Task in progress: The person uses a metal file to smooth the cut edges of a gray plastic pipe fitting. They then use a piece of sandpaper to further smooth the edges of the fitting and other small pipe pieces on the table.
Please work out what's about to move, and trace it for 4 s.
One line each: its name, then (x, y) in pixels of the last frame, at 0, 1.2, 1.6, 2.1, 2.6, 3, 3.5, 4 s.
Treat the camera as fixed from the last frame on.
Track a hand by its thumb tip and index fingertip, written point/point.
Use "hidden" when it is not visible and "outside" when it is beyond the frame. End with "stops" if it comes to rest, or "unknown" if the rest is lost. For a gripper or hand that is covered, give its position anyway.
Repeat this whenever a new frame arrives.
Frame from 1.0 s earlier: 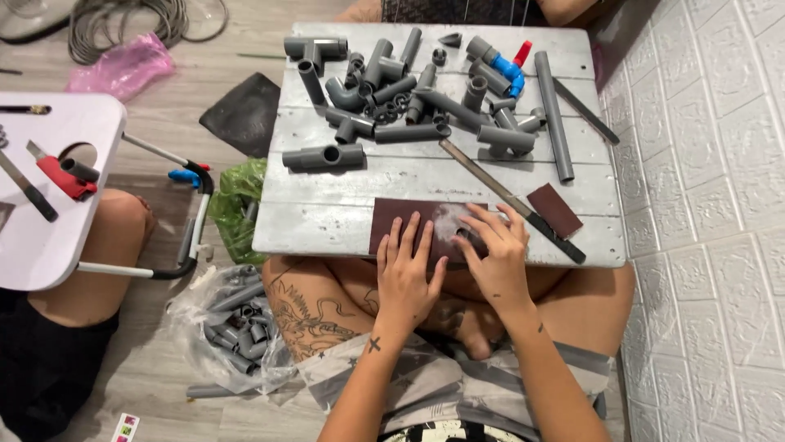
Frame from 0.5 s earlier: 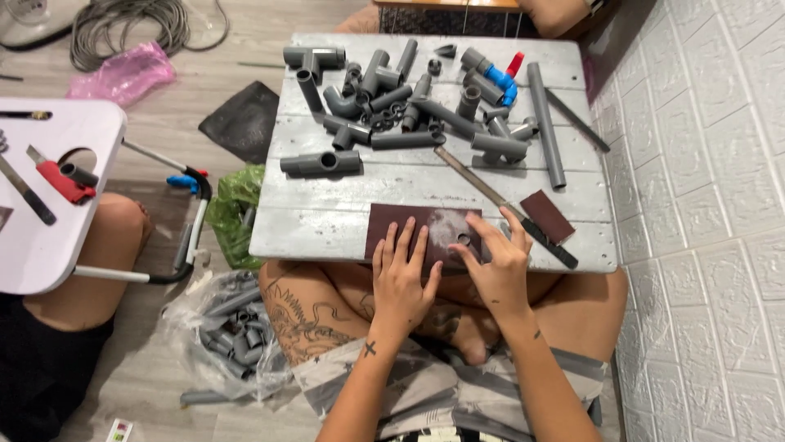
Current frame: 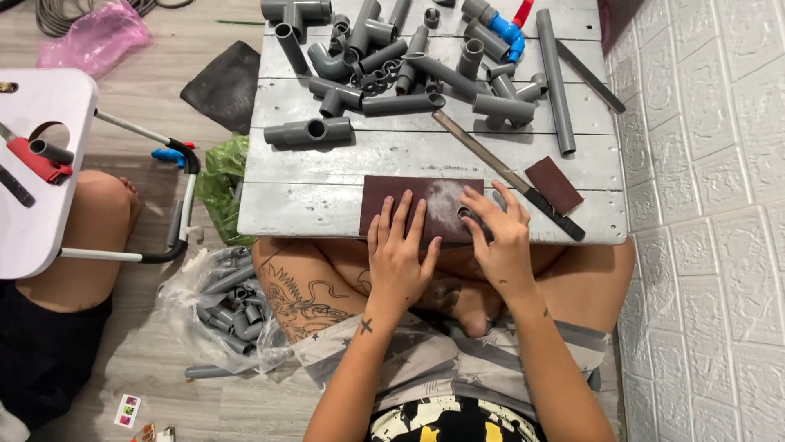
right hand: (460, 216)/(458, 195) (447, 224)/(468, 199) (455, 229)/(464, 204) (475, 223)/(456, 210) (452, 225)/(469, 194) (452, 218)/(462, 202) (458, 218)/(449, 211) (461, 216)/(454, 208)

